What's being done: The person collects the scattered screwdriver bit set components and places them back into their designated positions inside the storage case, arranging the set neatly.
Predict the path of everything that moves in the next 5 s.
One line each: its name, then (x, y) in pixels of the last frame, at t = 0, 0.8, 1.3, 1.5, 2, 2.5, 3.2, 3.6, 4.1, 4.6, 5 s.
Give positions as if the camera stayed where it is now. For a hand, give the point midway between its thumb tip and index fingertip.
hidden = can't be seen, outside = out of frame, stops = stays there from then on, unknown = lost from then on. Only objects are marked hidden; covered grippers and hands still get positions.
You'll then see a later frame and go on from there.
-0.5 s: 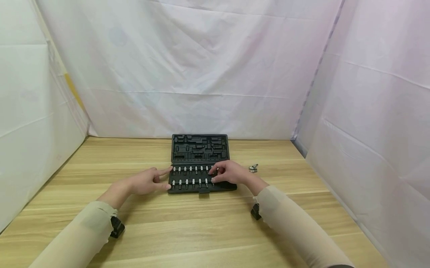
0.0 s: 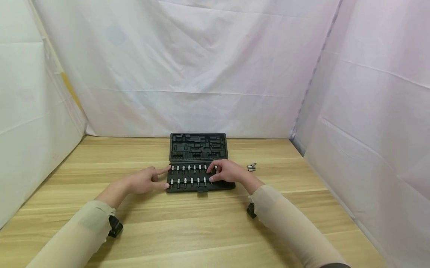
silver socket bit: (253, 165) (253, 165) (253, 165) (253, 165) (253, 165) (254, 164) (257, 163) (250, 157) (234, 162) (227, 166) (222, 170)
right hand: (209, 178) (208, 177) (212, 175) (221, 168) (253, 160) (255, 164) (259, 162) (250, 156) (234, 163) (227, 166) (223, 170)

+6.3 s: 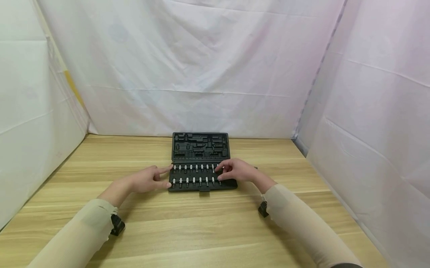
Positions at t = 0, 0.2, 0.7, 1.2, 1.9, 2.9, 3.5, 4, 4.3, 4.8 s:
silver socket bit: hidden hidden hidden hidden hidden (254, 170) (252, 168) (245, 164) (239, 165) (234, 169)
right hand: (217, 176) (217, 177) (216, 176) (217, 177) (236, 166) (255, 173) (252, 169) (244, 164) (240, 166) (234, 169)

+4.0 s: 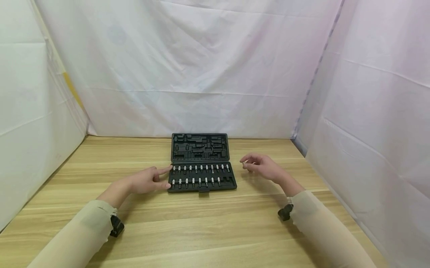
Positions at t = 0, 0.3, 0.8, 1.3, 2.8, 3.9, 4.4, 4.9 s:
silver socket bit: (244, 165) (239, 165) (234, 169) (225, 177) stops
right hand: (244, 165) (239, 167) (233, 169) (225, 178) (224, 177) (252, 165) (252, 169) (246, 166)

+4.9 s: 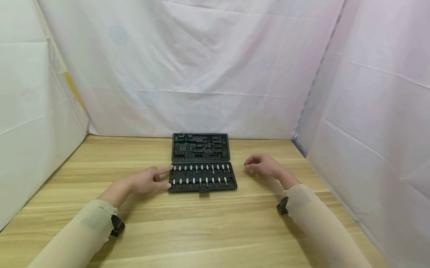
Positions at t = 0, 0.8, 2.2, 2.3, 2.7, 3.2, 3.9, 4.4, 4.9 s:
silver socket bit: (245, 165) (236, 167) (231, 176) stops
right hand: (247, 167) (236, 169) (231, 178) (231, 178) (230, 176) (230, 177) (229, 178) (229, 177) (233, 170)

